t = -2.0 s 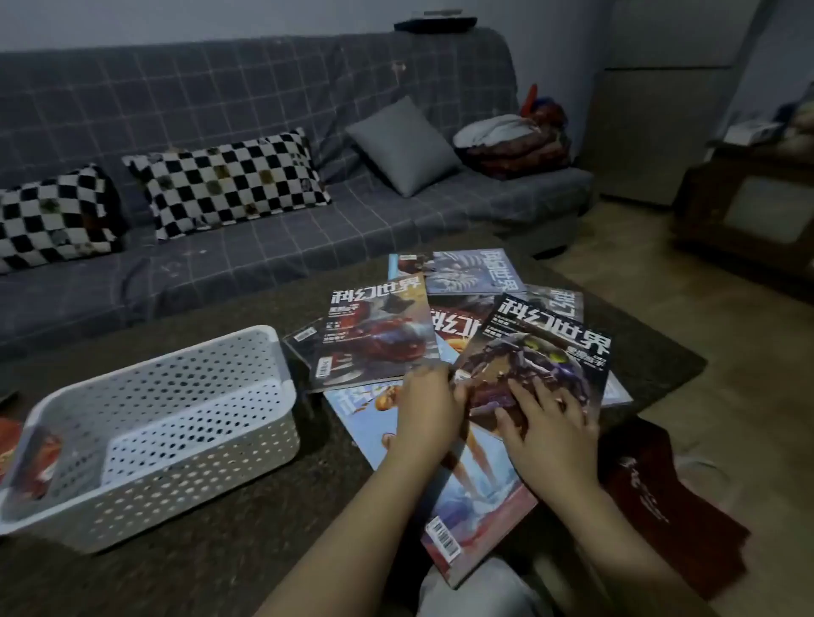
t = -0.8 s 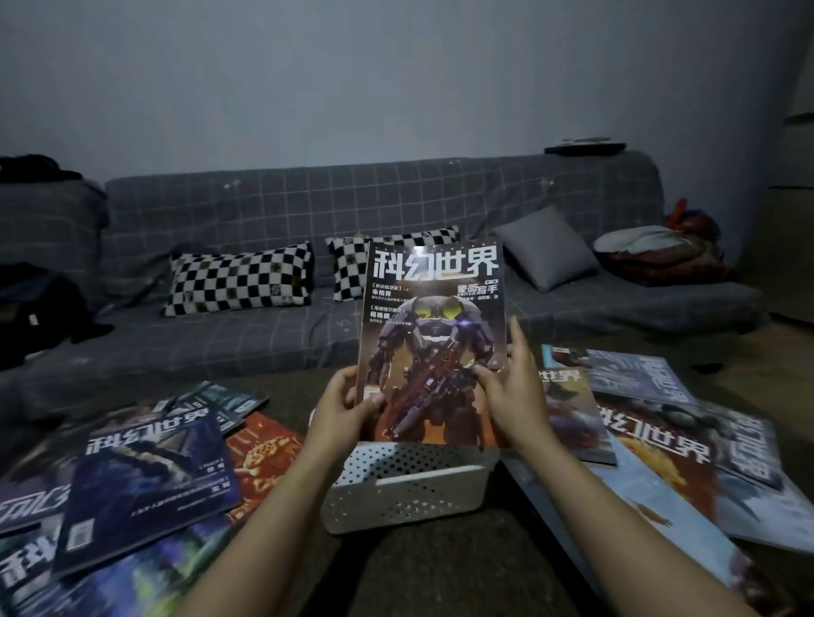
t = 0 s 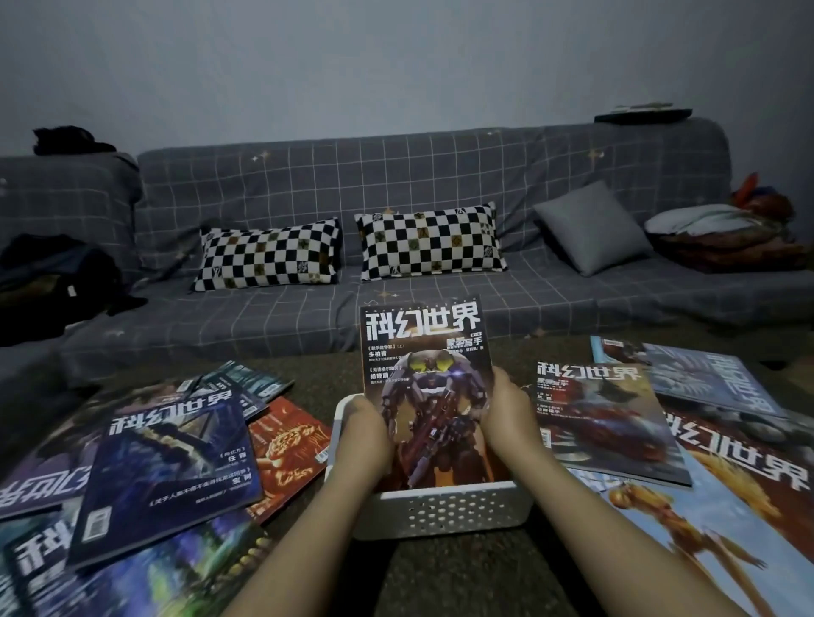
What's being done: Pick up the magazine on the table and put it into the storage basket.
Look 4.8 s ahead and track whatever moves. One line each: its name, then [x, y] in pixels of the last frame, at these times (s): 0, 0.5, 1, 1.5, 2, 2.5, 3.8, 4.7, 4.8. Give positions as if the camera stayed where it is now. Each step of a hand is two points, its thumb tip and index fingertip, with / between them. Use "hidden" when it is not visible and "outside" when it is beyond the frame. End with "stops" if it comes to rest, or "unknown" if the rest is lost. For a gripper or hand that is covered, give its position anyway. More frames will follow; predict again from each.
magazine with purple armored robot cover: [430, 401] [432, 415] [422, 416] [422, 416] [422, 416] [422, 416] hidden hidden hidden
magazine with red creature on tan cover: [602, 416] [602, 416] [602, 416] [610, 411] [636, 418] [623, 385] [433, 411] [424, 405] [424, 405]
left hand: [387, 430]/[369, 408] [403, 407]/[381, 400] [559, 414]/[554, 401] [586, 423]/[559, 414] [583, 408]/[569, 407] [540, 386]/[543, 387] [375, 425]/[366, 422] [502, 428]/[497, 417] [558, 447]/[552, 438]
right hand: [479, 407]/[488, 375] [465, 410]/[476, 389] [592, 431]/[591, 413] [653, 438]/[663, 425] [679, 424]/[683, 423] [709, 406]/[704, 398] [492, 412]/[499, 406] [567, 444]/[567, 431] [613, 463]/[611, 453]

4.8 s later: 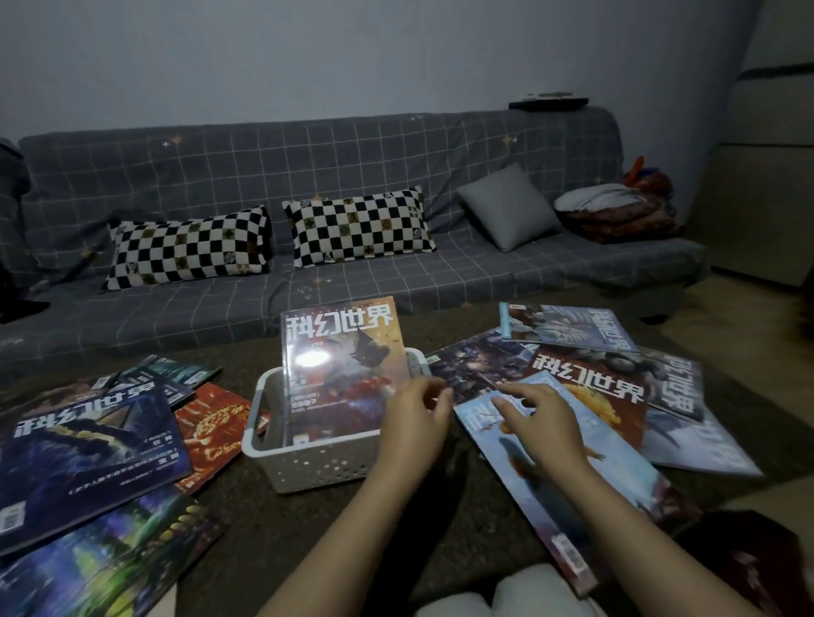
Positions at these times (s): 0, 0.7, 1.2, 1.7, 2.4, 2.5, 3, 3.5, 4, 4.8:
light blue magazine with golden robot: [585, 464] [559, 480] [544, 426] [349, 319] [356, 373] [355, 377] [356, 378] [343, 372] stops
red magazine with golden dragon: [600, 394] [600, 394] [600, 394] [600, 394] [600, 394] [600, 394] [600, 394] [600, 394] [572, 437] [490, 347]
left hand: [447, 386]/[445, 381] [505, 430]/[493, 431] [469, 357]/[480, 362] [284, 271]/[291, 266] [298, 340]/[289, 325] [297, 342]/[288, 326] [334, 341]/[329, 334] [514, 369]/[512, 371] [530, 385]/[519, 385] [439, 309]/[437, 311]
right hand: [494, 395]/[494, 388] [583, 431]/[611, 430] [582, 360]/[583, 366] [401, 264]/[404, 265] [400, 329]/[403, 329] [401, 331]/[403, 330] [412, 338]/[411, 334] [552, 382]/[548, 384] [604, 411]/[625, 406] [544, 323]/[563, 289]

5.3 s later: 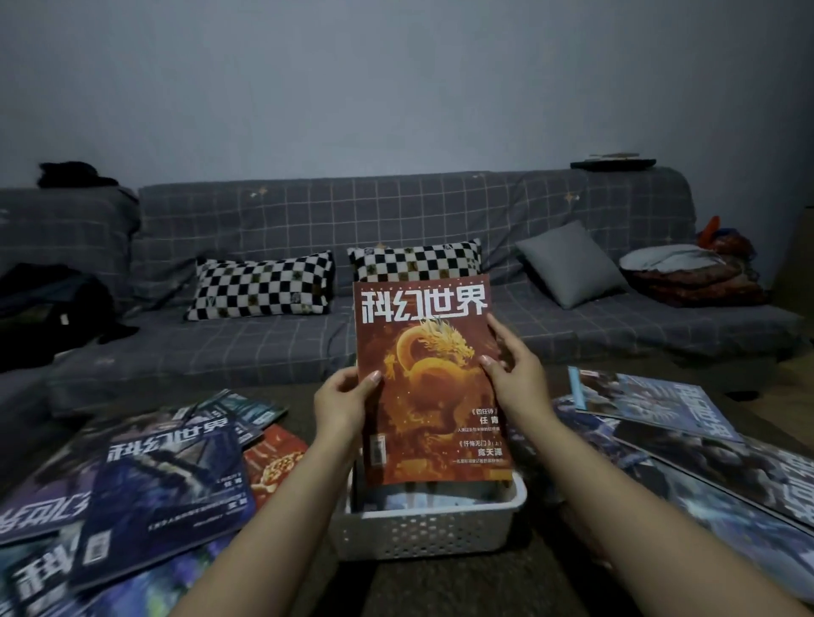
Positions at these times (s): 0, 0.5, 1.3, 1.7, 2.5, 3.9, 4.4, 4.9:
red magazine with golden dragon: [431, 382] [429, 430] [420, 437] [413, 424] stops
lavender magazine with white spiral shells: [651, 402] [651, 402] [651, 402] [651, 402] [651, 402] [668, 437] [699, 464] [554, 406]
left hand: [378, 373]/[375, 372] [383, 418]/[363, 409] [385, 421]/[358, 403] [502, 436]/[488, 421] [629, 422]/[616, 418] [640, 456]/[634, 457] [598, 448]/[595, 451] [480, 429]/[474, 417]
right hand: [482, 355]/[490, 312] [473, 401]/[480, 372] [467, 420]/[476, 390] [543, 446]/[541, 427] [698, 451]/[702, 445] [665, 446]/[660, 459] [751, 479]/[742, 455] [612, 427]/[598, 408]

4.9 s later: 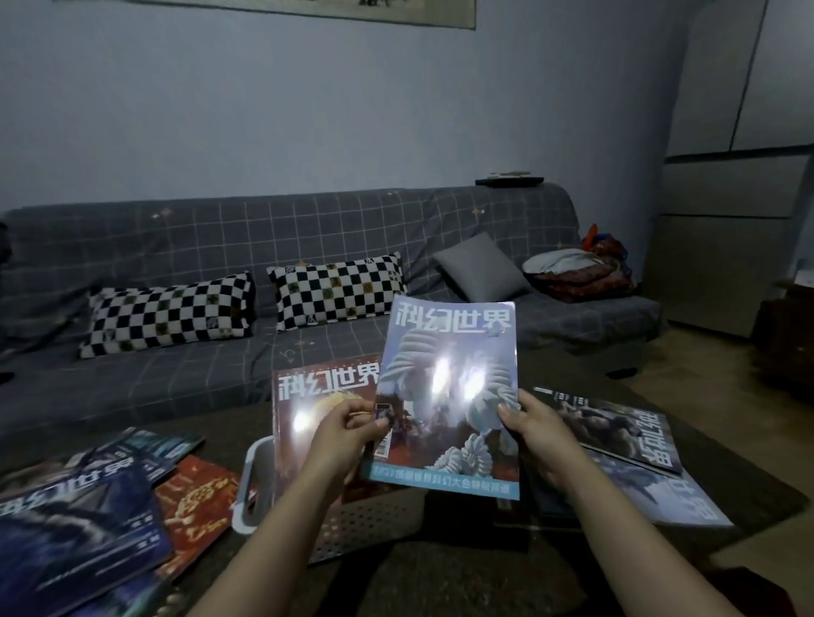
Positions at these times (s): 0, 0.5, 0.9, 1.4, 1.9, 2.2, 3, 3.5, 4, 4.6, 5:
lavender magazine with white spiral shells: [448, 394] [340, 399] [340, 425] [337, 435] [339, 440] [337, 429] stops
dark purple magazine with battle scene: [470, 419] [470, 419] [470, 419] [470, 419] [470, 419] [470, 419] [470, 421] [465, 421] [504, 470] [569, 529] [461, 422]
left hand: [386, 423]/[381, 414] [295, 436]/[285, 429] [294, 452]/[285, 446] [292, 470]/[277, 473] [290, 454]/[276, 461] [362, 437]/[362, 433] [494, 465]/[476, 444] [487, 459]/[477, 444] [506, 472]/[498, 459] [512, 499]/[513, 492] [398, 423]/[400, 409]
right hand: [495, 405]/[484, 392] [389, 397]/[389, 391] [386, 426]/[393, 417] [381, 436]/[398, 426] [384, 434]/[396, 420] [430, 434]/[426, 428] [509, 455]/[499, 452] [493, 444]/[495, 448] [550, 468]/[545, 464] [638, 525]/[620, 517] [528, 426]/[519, 414]

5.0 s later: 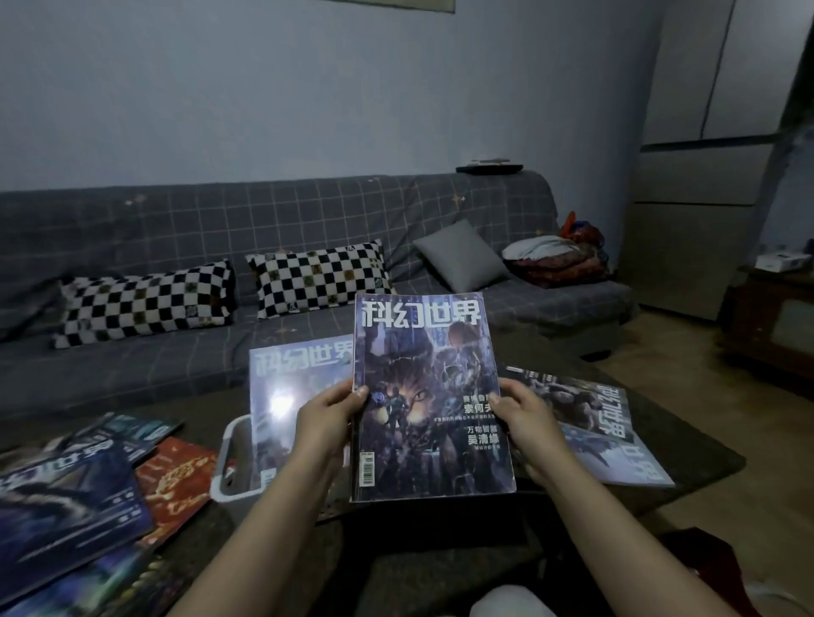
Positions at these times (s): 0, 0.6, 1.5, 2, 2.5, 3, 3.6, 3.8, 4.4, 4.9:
dark purple magazine with battle scene: [429, 394] [313, 382] [317, 414] [311, 405] [311, 405] [311, 405] [311, 405] [311, 405] [311, 405] hidden
dark magazine with gray embracing figures: [579, 403] [579, 403] [579, 403] [579, 403] [579, 403] [556, 399] [535, 434] [524, 444] [435, 382] [319, 376]
left hand: [367, 395]/[369, 383] [254, 395]/[246, 382] [272, 414]/[248, 403] [443, 410]/[444, 403] [512, 396]/[503, 395] [510, 384]/[503, 386] [518, 455]/[513, 445] [483, 445]/[484, 441] [372, 389]/[377, 388] [272, 396]/[256, 390]
right hand: [488, 395]/[481, 385] [360, 376]/[356, 369] [363, 405]/[371, 390] [484, 414]/[480, 405] [578, 416]/[590, 415] [576, 422]/[596, 416] [551, 444]/[583, 450] [547, 448]/[583, 436] [480, 378]/[489, 341] [365, 374]/[368, 333]

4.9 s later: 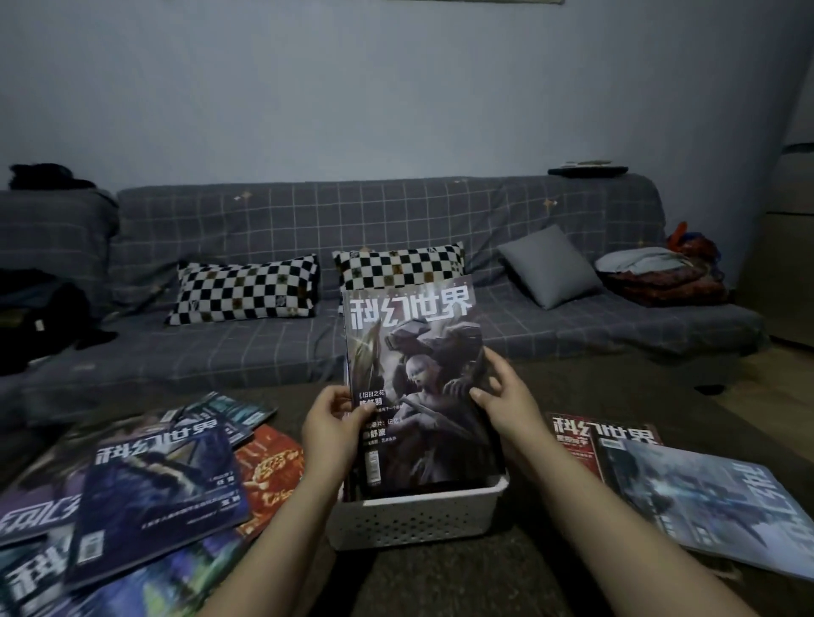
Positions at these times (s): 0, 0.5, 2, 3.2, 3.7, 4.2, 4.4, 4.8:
dark magazine with gray embracing figures: [420, 388] [413, 420] [391, 418] [391, 418] [391, 418] hidden hidden hidden
pale blue magazine with spaceship: [706, 502] [706, 502] [702, 506] [561, 392] [434, 385] [411, 409] [409, 418] [410, 422]
left hand: [373, 405]/[359, 397] [368, 432]/[347, 418] [621, 466]/[613, 466] [503, 408]/[492, 385] [380, 419]/[364, 401] [376, 460]/[345, 425] [371, 468]/[352, 416] [373, 447]/[351, 430]
right hand: [470, 393]/[475, 348] [458, 425]/[463, 392] [676, 516]/[695, 503] [603, 430]/[644, 384] [475, 400]/[480, 348] [451, 419]/[449, 371] [449, 428]/[449, 382] [454, 436]/[456, 400]

